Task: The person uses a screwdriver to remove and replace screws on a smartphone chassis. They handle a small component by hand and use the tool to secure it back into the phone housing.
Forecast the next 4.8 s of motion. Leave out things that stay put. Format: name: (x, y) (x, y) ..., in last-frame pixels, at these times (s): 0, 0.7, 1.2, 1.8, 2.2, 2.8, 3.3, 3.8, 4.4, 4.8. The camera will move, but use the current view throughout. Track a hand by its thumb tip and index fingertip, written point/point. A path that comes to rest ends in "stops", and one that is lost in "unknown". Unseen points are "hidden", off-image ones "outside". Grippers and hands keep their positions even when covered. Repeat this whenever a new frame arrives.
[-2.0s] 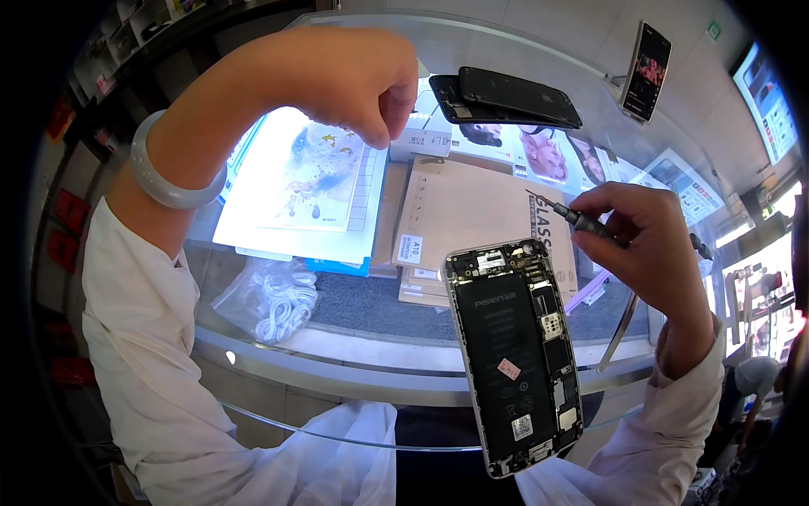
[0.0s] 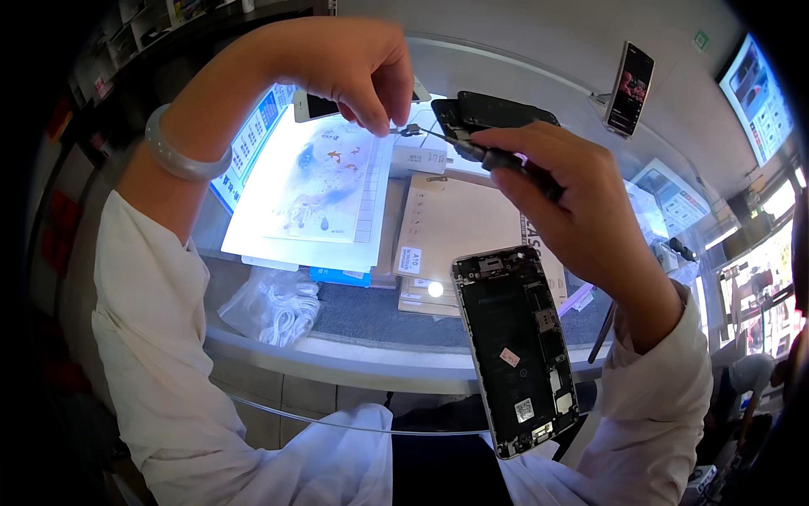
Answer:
opened smartphone chassis: (514, 350) (514, 350) (514, 350) (514, 350) (514, 350) (514, 350) (514, 350) (521, 355) (516, 338) (535, 338)
grey screwdriver with ribbed grip: (502, 161) (593, 243) (593, 246) (593, 250) (599, 253) (597, 257) (600, 244) (582, 331) (590, 286) (626, 288)
tiny silver screw: hidden (517, 193) (520, 195) (522, 202) (524, 203) (523, 208) (537, 193) (527, 274) (552, 224) (593, 230)
left hand: (377, 134)/(386, 122) (496, 197)/(516, 175) (499, 202)/(514, 188) (499, 206)/(520, 193) (498, 209)/(516, 194) (501, 216)/(515, 200) (431, 283)/(494, 225) (436, 333)/(551, 245) (412, 338)/(538, 219) (421, 336)/(542, 241)
right hand: (499, 175)/(476, 139) (592, 259)/(579, 220) (596, 265)/(579, 224) (598, 270)/(578, 230) (603, 273)/(584, 230) (596, 271)/(579, 229) (598, 260)/(586, 224) (582, 345)/(579, 310) (586, 292)/(579, 265) (619, 296)/(613, 272)

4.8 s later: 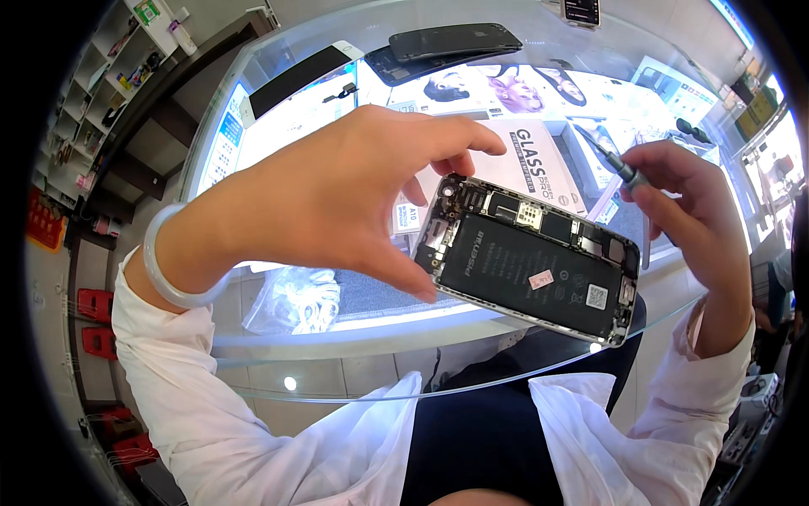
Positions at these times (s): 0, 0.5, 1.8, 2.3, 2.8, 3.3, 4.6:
opened smartphone chassis: (528, 262) (508, 256) (506, 256) (515, 259) (515, 257) (519, 258) hidden
grey screwdriver with ribbed grip: (636, 181) (532, 240) (530, 240) (536, 229) (519, 229) (531, 232) (526, 229)
left hand: (408, 290)/(508, 148) (401, 292)/(466, 177) (398, 296)/(468, 183) (399, 300)/(474, 185) (418, 290)/(458, 184) (413, 298)/(457, 189) unknown
right hand: (629, 192)/(615, 166) (540, 253)/(524, 220) (515, 252)/(510, 218) (513, 234)/(517, 211) (523, 244)/(521, 220) (521, 250)/(516, 226) (518, 247)/(506, 211)

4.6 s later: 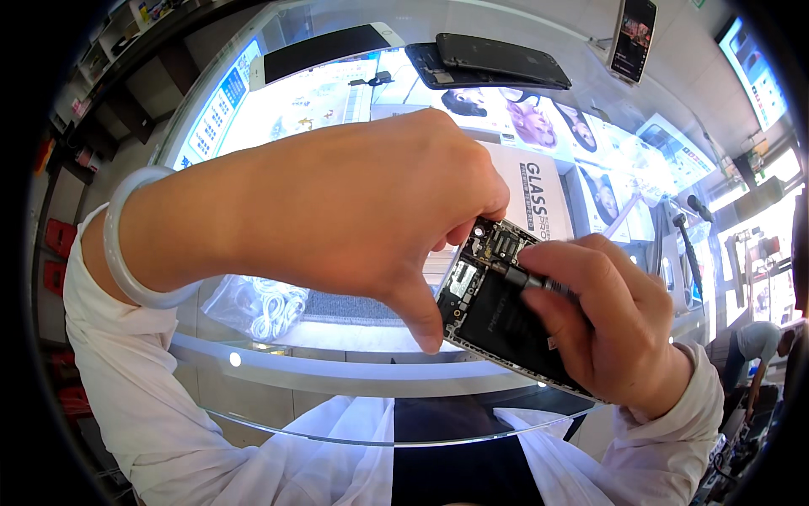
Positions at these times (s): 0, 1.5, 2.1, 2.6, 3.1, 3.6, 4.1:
opened smartphone chassis: hidden (524, 341) (488, 355) stops
grey screwdriver with ribbed grip: (550, 286) (722, 148) (588, 128) (564, 159) (567, 155) (551, 162) (539, 154)

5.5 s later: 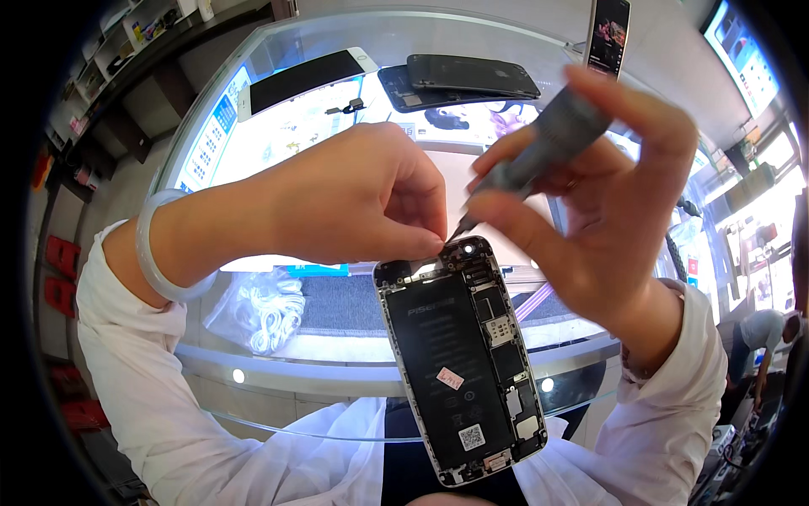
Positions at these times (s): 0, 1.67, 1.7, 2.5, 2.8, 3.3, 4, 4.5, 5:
grey screwdriver with ribbed grip: (528, 167) (519, 190) (518, 191) (530, 199) (529, 202) (543, 205) (542, 213) (619, 143) (564, 247)
left hand: (433, 252)/(416, 249) (444, 248)/(421, 249) (445, 248)/(422, 250) (442, 253)/(418, 248) (433, 254)/(416, 252) (419, 255)/(419, 246) (396, 271)/(405, 251) (405, 275)/(403, 251) (426, 397)/(488, 321)
right hand: (467, 218)/(552, 46) (472, 231)/(557, 77) (471, 232)/(558, 79) (482, 241)/(575, 88) (480, 248)/(563, 95) (499, 244)/(600, 95) (498, 251)/(583, 92) (593, 160)/(609, 46) (558, 271)/(516, 223)

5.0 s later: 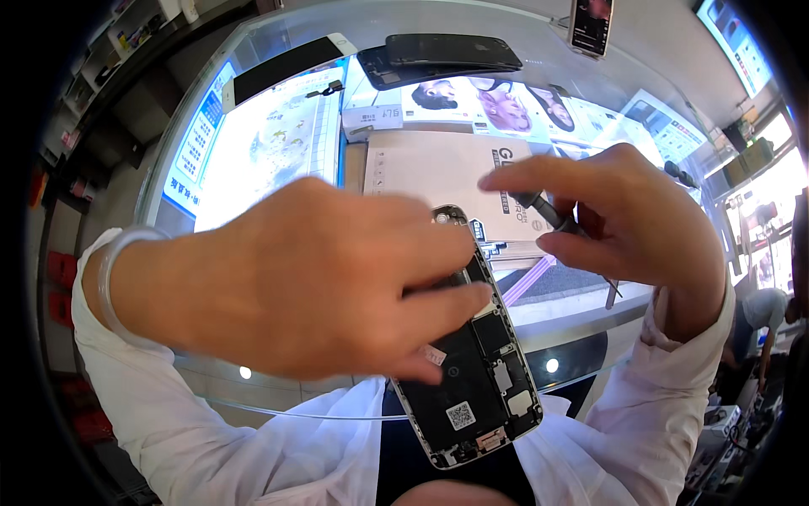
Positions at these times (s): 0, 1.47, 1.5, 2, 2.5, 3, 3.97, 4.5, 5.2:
opened smartphone chassis: (455, 342) (436, 331) (440, 332) (451, 328) (459, 328) (467, 326) (441, 332) stops
grey screwdriver with ribbed grip: (552, 215) (538, 274) stops
dark screwdriver with dimpled grip: hidden (645, 143) (629, 158) (616, 195) (557, 242) (565, 110) (444, 27) (586, 103) (601, 139)
tiny standoff screw: hidden hidden hidden hidden hidden hidden (352, 96) (400, 102) (409, 134)
left hand: (413, 374)/(472, 291) (434, 416)/(502, 403) (435, 415)/(505, 403) (444, 430)/(521, 418) (449, 438)/(508, 413) (458, 440)/(511, 407) (350, 119)/(344, 104) (405, 147)/(401, 123) (410, 163)/(411, 148)
right hand: (548, 240)/(499, 190) (638, 179)/(644, 151) (630, 187)/(638, 159) (620, 203)/(695, 43) (551, 260)/(602, 132) (540, 139)/outside (437, 48)/outside unknown

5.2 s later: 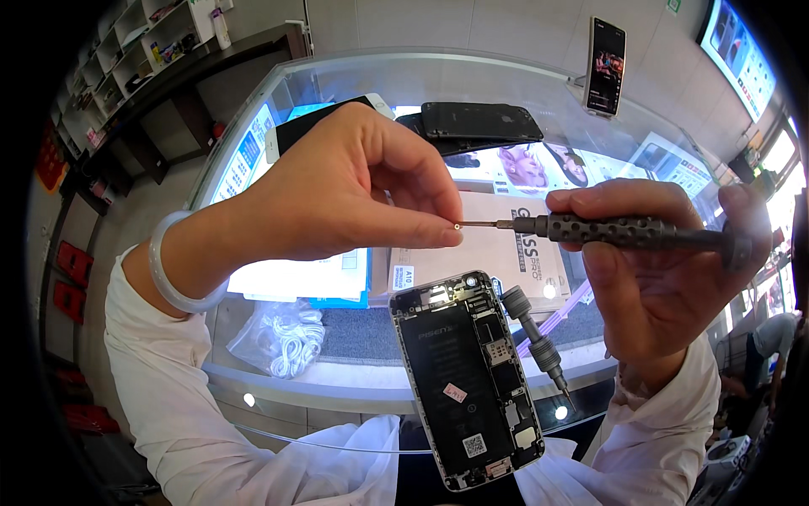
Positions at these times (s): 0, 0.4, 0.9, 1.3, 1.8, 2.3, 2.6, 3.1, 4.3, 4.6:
dark screwdriver with dimpled grip: (604, 230) (604, 231) (599, 240) (596, 238) (587, 238) (557, 234) (543, 225) (550, 212) (566, 212) (578, 214)
tiny standoff screw: (456, 226) (457, 227) (456, 242) (457, 243) (458, 245) (445, 263) (411, 289) (427, 281) (442, 277) (442, 289)
left hand: (452, 244)/(451, 229) (453, 246)/(451, 230) (453, 258)/(444, 238) (454, 258)/(442, 240) (451, 257)/(440, 242) (445, 279)/(429, 256) (410, 287)/(410, 275) (413, 297)/(432, 280) (431, 289)/(440, 278) (425, 297)/(438, 282)
right hand: (589, 255)/(730, 159) (594, 258)/(731, 156) (578, 264)/(721, 153) (574, 260)/(717, 152) (553, 258)/(701, 131) (527, 250)/(663, 105) (510, 236)/(595, 66) (529, 219)/(618, 69) (549, 214)/(644, 74) (570, 223)/(664, 85)

